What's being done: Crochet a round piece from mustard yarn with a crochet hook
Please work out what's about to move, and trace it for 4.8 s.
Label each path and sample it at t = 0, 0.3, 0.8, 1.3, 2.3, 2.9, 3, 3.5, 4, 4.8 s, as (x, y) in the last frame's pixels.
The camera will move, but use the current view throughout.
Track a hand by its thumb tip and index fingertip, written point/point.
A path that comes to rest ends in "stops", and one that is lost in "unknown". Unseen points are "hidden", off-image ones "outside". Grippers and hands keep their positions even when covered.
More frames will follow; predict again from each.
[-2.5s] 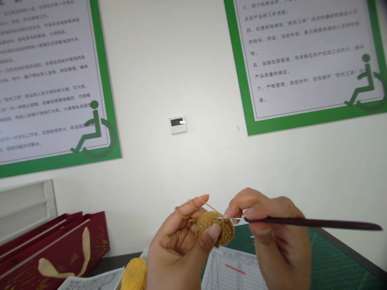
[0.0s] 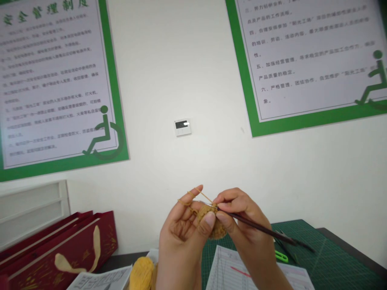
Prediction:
crochet hook with dark red handle: (249, 222) (244, 215) (242, 224) (262, 204) (250, 213) (249, 211) (246, 208) (244, 209) (236, 199) (233, 201)
round mustard crochet piece: (212, 222) (214, 220) (218, 214) (220, 215) (214, 220) (215, 225) (215, 226) (210, 231) (210, 239) (214, 233)
left hand: (217, 212)/(200, 188) (213, 209)/(196, 189) (223, 205)/(207, 187) (221, 204)/(203, 183) (220, 205)/(210, 188) (225, 210)/(213, 191) (224, 210)/(213, 191) (222, 216)/(213, 195) (222, 225)/(214, 189) (229, 219)/(223, 200)
right hand: (220, 215)/(220, 216) (219, 210)/(219, 212) (226, 208)/(225, 210) (240, 201)/(237, 202) (228, 206)/(228, 207) (231, 206)/(232, 209) (232, 204)/(232, 208) (230, 208)/(230, 211) (237, 194)/(231, 204) (231, 190)/(229, 210)

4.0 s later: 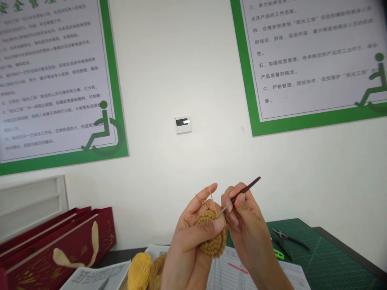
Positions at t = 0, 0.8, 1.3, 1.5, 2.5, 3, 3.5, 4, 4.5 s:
crochet hook with dark red handle: (237, 196) (234, 198) (254, 205) (257, 222) (256, 198) (249, 234) (262, 192) (250, 199) (267, 229)
round mustard crochet piece: (212, 234) (216, 228) (218, 219) (218, 221) (225, 232) (223, 222) (220, 227) (218, 221) (227, 233)
left hand: (224, 220)/(215, 186) (231, 215)/(225, 196) (229, 207)/(203, 180) (224, 206)/(207, 183) (229, 222)/(224, 195) (230, 213)/(219, 192) (226, 217)/(222, 195) (223, 211)/(215, 196) (232, 223)/(226, 186)
right hand: (238, 191)/(232, 201) (232, 186)/(230, 206) (229, 203)/(231, 205) (231, 211)/(230, 208) (257, 189)/(253, 207) (236, 215)/(233, 218) (258, 189)/(251, 197) (231, 194)/(236, 204) (241, 213)/(244, 215)

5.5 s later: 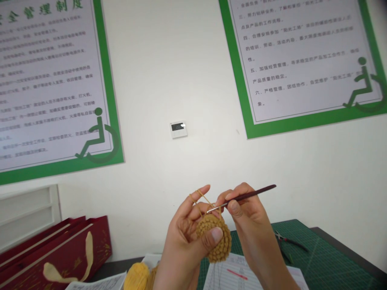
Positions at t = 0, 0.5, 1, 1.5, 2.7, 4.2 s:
crochet hook with dark red handle: (241, 197) (246, 198) (260, 201) (264, 204) (255, 211) (240, 199)
left hand: (222, 228)/(206, 187) (217, 231)/(208, 191) (218, 230)/(207, 191) (218, 230)/(207, 190) (223, 229)/(203, 187) (221, 220)/(211, 195)
right hand: (230, 200)/(230, 203) (242, 202)/(239, 206) (246, 206)/(244, 207) (245, 210)/(243, 209) (238, 211)/(237, 213) (233, 198)/(231, 206)

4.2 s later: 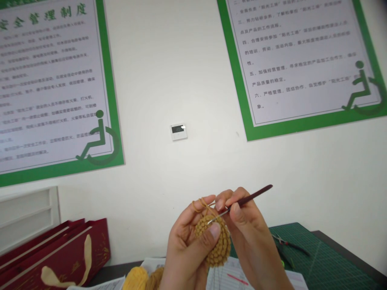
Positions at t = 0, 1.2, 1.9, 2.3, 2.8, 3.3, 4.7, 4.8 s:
crochet hook with dark red handle: (239, 203) (240, 203) (237, 206) (245, 204) (244, 215) (257, 224) (265, 242) (285, 237)
round mustard crochet piece: (213, 240) (213, 255) (216, 250) (219, 239) (219, 242) (222, 253) (224, 237) (226, 237)
left hand: (220, 223)/(211, 199) (225, 236)/(206, 187) (225, 229)/(204, 191) (226, 227)/(192, 188) (225, 227)/(183, 185) (226, 239)/(207, 191) (230, 227)/(191, 189) (228, 227)/(192, 191)
right hand: (233, 202)/(231, 209) (240, 202)/(235, 213) (231, 202)/(232, 217) (233, 206)/(231, 210) (222, 218)/(224, 219) (233, 222)/(237, 222) (245, 228)/(250, 224) (252, 223)/(256, 221)

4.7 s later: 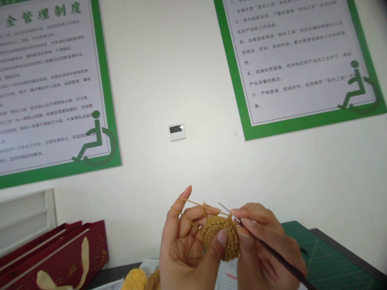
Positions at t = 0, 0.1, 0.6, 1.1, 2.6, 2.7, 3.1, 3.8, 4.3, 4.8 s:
crochet hook with dark red handle: (261, 242) (281, 237) (291, 245) (269, 222) (293, 228) (290, 227) (284, 221) (284, 224) (285, 222) (282, 217)
round mustard crochet piece: (221, 238) (222, 237) (225, 233) (218, 238) hidden (214, 237) (219, 238) (208, 233) (208, 230) (210, 228)
left hand: (226, 228)/(188, 190) (224, 227)/(188, 191) (225, 229)/(186, 193) (224, 228)/(181, 197) unknown
right hand: (242, 228)/(246, 224) (248, 223)/(252, 221) (258, 230)/(261, 227) (263, 227)/(259, 225) (265, 231)/(262, 226) (266, 231)/(263, 225) (261, 223)/(257, 220) (265, 226)/(259, 221) (264, 226)/(256, 221) (260, 218)/(254, 218)

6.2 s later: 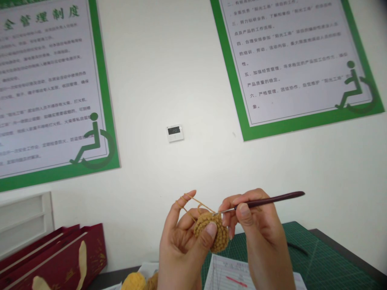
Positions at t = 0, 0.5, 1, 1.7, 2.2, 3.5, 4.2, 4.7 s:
crochet hook with dark red handle: (260, 202) (266, 208) (260, 208) (247, 194) stops
round mustard crochet piece: (212, 232) (211, 232) (209, 238) (212, 229) (218, 224) stops
left hand: (214, 222)/(191, 194) (211, 222)/(190, 196) (207, 224)/(191, 198) (211, 210)/(200, 197) (208, 210)/(202, 197) (213, 212)/(207, 198) (222, 219)/(209, 197) (224, 220)/(209, 196)
right hand: (240, 203)/(236, 207) (243, 210)/(238, 211) (238, 208)/(234, 212) (230, 192)/(231, 199) stops

